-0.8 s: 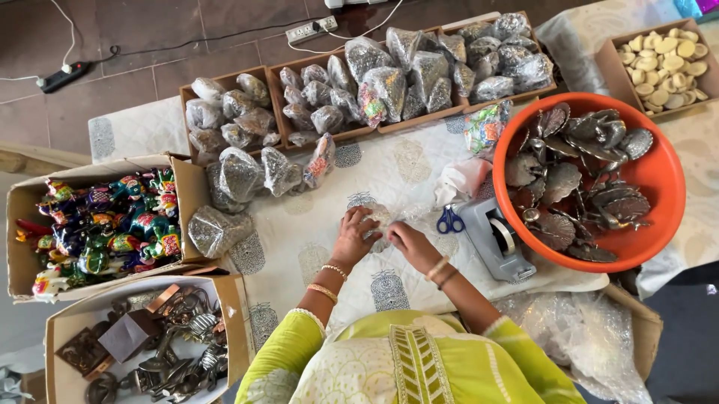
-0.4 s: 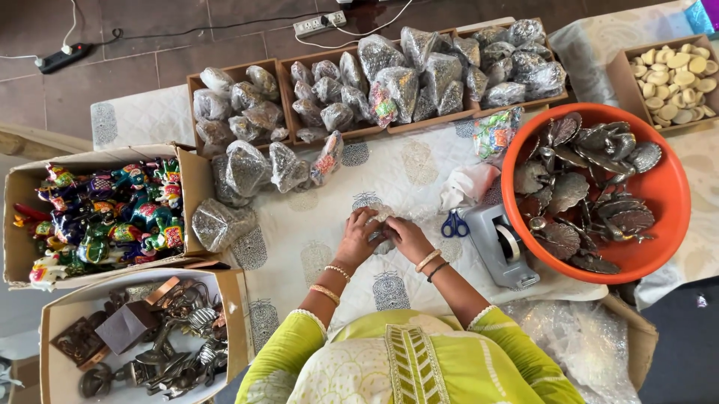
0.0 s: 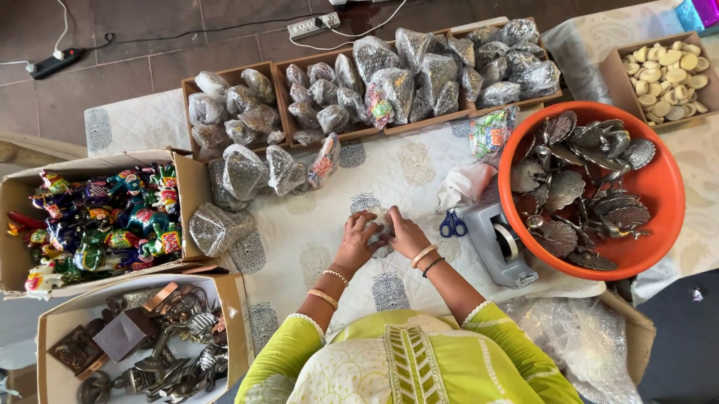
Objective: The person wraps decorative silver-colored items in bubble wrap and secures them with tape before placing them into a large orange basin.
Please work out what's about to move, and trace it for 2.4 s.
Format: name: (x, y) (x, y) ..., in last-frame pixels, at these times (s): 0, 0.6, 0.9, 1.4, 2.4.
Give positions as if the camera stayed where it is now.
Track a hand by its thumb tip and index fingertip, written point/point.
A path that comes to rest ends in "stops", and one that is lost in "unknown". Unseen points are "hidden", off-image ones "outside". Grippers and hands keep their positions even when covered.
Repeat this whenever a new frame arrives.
left hand: (382, 245)/(380, 228) (380, 240)/(381, 228) (380, 238)/(381, 227) (382, 233)/(383, 223) (389, 231)/(389, 222)
right hand: (384, 235)/(388, 218) (388, 234)/(389, 218) (390, 233)/(390, 218) (434, 227)/(435, 220) (530, 272)/(533, 266)

